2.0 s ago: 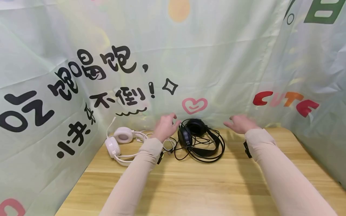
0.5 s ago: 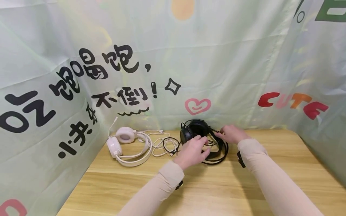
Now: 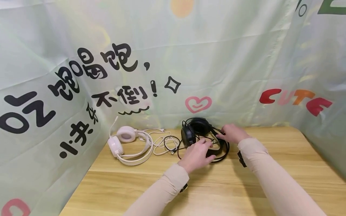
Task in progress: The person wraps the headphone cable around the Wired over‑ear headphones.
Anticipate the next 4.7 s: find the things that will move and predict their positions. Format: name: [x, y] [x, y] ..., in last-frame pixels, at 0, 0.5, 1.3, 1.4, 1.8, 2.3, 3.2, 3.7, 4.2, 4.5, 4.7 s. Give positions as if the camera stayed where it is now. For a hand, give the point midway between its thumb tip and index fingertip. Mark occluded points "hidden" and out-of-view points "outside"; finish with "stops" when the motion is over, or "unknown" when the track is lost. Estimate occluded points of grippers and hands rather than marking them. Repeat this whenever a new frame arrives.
black wired over-ear headphones: [205, 139] [206, 138] [206, 140] [205, 140] [204, 142] [202, 144] [198, 148] [196, 148] [194, 149] stops
left hand: [217, 153] [217, 155] [214, 159] [213, 160] [209, 162] [203, 164] [189, 163] [184, 161] [178, 158] stops
right hand: [223, 138] [224, 139] [225, 143] [225, 143] [224, 147] [223, 151] [217, 160] [215, 162] [209, 165] [206, 167] [205, 168]

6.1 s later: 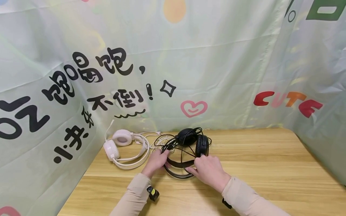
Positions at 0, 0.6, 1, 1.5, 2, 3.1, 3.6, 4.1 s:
black wired over-ear headphones: [187, 152] [187, 152] [187, 153] [188, 154] [187, 155] [184, 159] stops
left hand: [171, 154] [171, 152] [173, 147] stops
right hand: [196, 173] [195, 174] [195, 176] [196, 177] [196, 169] [181, 149] [182, 148] [184, 143]

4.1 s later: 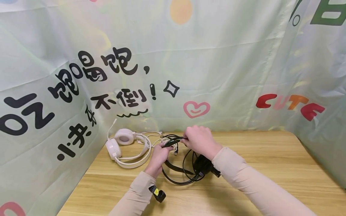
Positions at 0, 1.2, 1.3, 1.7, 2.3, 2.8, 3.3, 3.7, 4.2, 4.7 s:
black wired over-ear headphones: [187, 160] [184, 157] [183, 156] [182, 155] [181, 154] [181, 154] [177, 153] [173, 148] [173, 147] [178, 146]
left hand: [176, 149] [170, 146] [170, 145] [169, 144] [166, 148] [165, 147] [162, 139] [158, 141] [159, 142] [161, 137]
right hand: [187, 143] [213, 127] [215, 127] [223, 127] [239, 130] [254, 135] [259, 140] [260, 145] [264, 150] [270, 156]

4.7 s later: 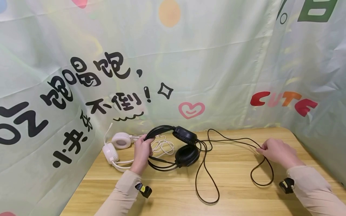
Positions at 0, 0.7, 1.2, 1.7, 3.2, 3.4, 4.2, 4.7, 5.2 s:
black wired over-ear headphones: [174, 148] [178, 142] [179, 140] [177, 139] [177, 159] [177, 159] [179, 162] [182, 159] [183, 156]
left hand: [157, 139] [158, 134] [158, 132] [154, 133] [157, 143] [158, 142] [162, 144] [167, 140] [170, 139]
right hand: [265, 154] [254, 150] [213, 156] [215, 153] [233, 134] [233, 132] [228, 131] [211, 125] [198, 124]

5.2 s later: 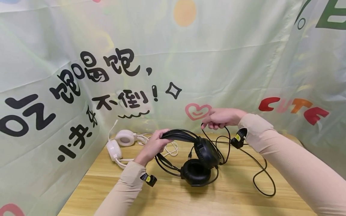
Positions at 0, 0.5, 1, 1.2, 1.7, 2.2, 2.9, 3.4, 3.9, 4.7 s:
black wired over-ear headphones: [189, 158] [190, 157] [191, 154] [193, 154] [191, 150] [188, 143] [189, 138] [187, 133] stops
left hand: [178, 140] [178, 141] [178, 140] [178, 139] [176, 137] [174, 133] [171, 128] [167, 126] [164, 126] [162, 126]
right hand: [206, 126] [198, 130] [198, 131] [200, 132] [198, 135] [195, 137] [186, 149] [183, 156] [183, 160] [187, 167]

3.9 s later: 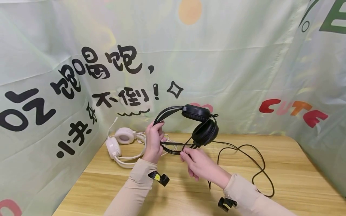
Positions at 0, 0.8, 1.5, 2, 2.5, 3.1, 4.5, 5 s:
black wired over-ear headphones: [187, 129] [188, 130] [190, 132] [188, 131] [186, 129] [181, 124] [171, 115] [170, 114]
left hand: [165, 125] [163, 125] [164, 125] [162, 124] [159, 123] [153, 120] [143, 113] [142, 112]
right hand: [183, 159] [187, 166] [191, 169] [192, 169] [194, 169] [195, 170] [209, 168] [215, 163]

